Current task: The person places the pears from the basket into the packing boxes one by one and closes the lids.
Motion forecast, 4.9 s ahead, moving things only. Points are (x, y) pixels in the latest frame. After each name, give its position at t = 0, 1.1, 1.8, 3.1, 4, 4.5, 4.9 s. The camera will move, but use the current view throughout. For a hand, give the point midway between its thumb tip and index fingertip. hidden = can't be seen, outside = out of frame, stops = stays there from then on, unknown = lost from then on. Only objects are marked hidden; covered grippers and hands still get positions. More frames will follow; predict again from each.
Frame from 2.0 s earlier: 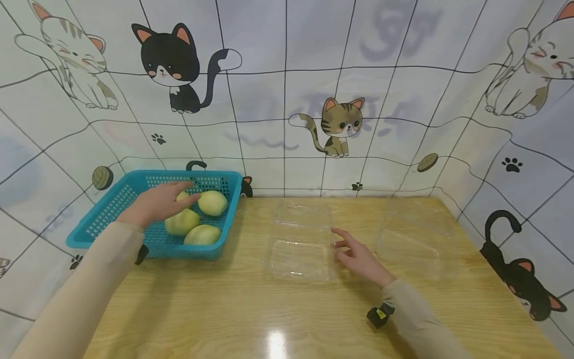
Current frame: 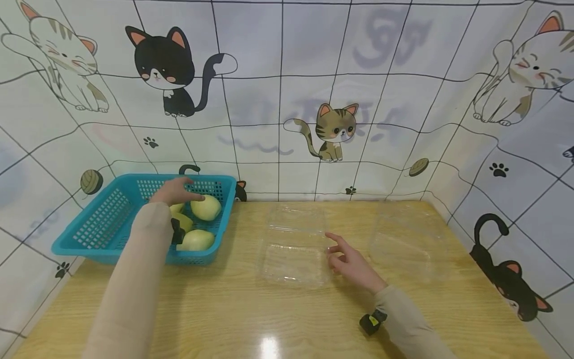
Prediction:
pale yellow pear: (206, 207) (206, 207) (207, 207) (201, 203) (205, 186) (213, 182) (223, 184)
left hand: (202, 191) (211, 198) (211, 202) (207, 197) (211, 180) (220, 178) (229, 180)

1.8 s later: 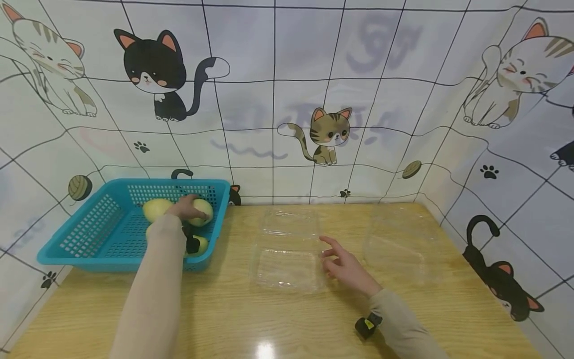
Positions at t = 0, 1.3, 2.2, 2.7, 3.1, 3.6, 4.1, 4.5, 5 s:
pale yellow pear: (200, 212) (194, 209) (198, 191) (206, 187) (217, 189) (226, 190) (244, 197) (256, 205) (267, 213)
left hand: (205, 206) (200, 201) (204, 185) (213, 183) (222, 184) (232, 185) (249, 194) (262, 202) (274, 213)

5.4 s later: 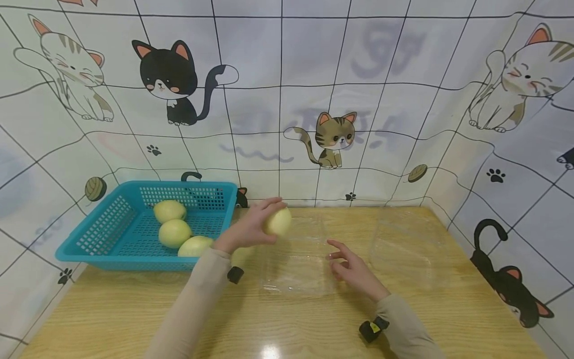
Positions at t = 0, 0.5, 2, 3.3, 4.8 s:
pale yellow pear: (278, 222) (286, 235) (310, 270) stops
left hand: (285, 222) (293, 234) (318, 266) (322, 268) (307, 263)

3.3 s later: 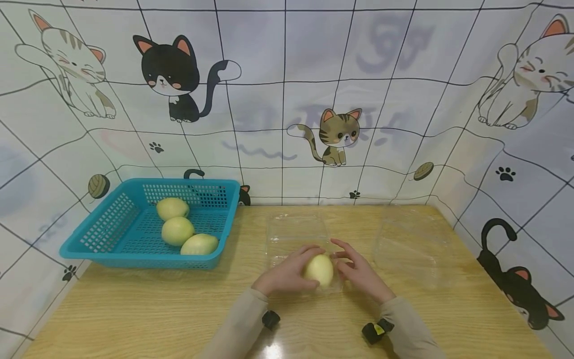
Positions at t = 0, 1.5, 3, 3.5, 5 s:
left hand: (326, 268) (310, 262) (280, 240) (277, 229) (248, 203)

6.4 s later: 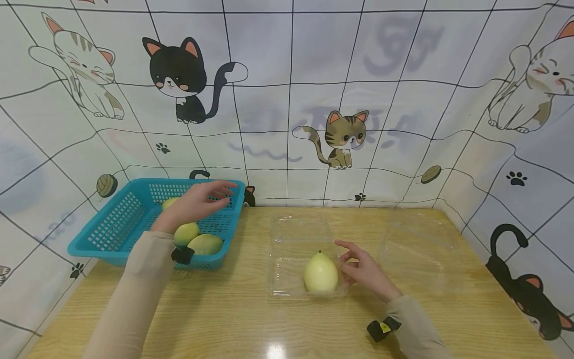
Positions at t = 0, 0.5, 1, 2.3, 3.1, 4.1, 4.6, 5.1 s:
left hand: (235, 194) (229, 192) (226, 190) (210, 195) (198, 194) (191, 207) (190, 215) (197, 222)

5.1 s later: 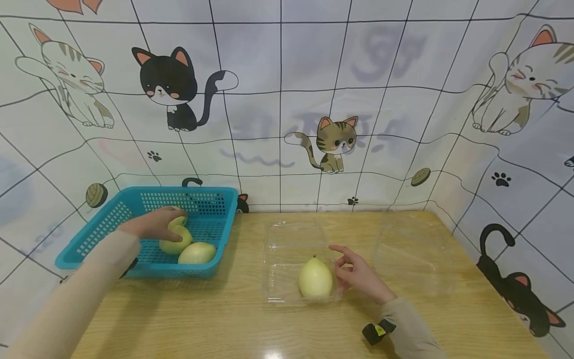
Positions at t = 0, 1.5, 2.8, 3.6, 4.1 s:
yellow-green pear: (176, 239) (180, 241) (174, 230) (179, 225) (188, 222)
left hand: (189, 229) (187, 245) (181, 234) (187, 229) (197, 228)

